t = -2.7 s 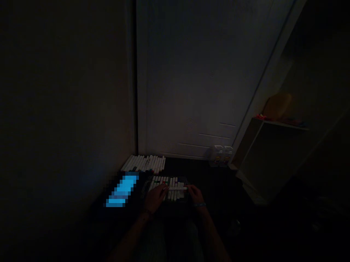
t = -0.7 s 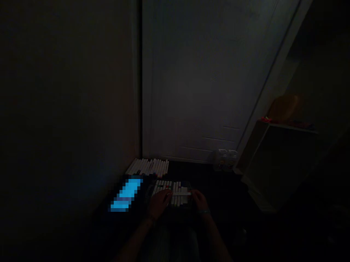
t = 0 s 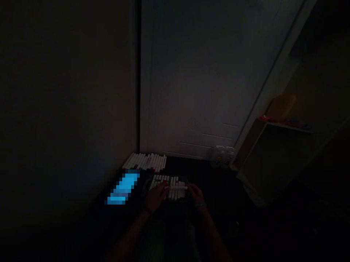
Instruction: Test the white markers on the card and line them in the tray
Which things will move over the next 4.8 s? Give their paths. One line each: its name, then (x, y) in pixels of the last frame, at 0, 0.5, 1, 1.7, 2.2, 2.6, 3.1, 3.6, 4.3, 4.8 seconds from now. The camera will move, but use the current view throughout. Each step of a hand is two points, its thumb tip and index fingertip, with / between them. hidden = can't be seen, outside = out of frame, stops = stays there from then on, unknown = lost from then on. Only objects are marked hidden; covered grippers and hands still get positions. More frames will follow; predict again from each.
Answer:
left hand: (169, 188)/(170, 187) (168, 188)/(170, 186) (168, 188)/(169, 185) (167, 187)/(168, 183) (168, 188)/(169, 184) (168, 188)/(168, 182) (168, 187)/(167, 180) (170, 190)/(171, 185) (170, 191)/(170, 188) (169, 189)/(169, 185)

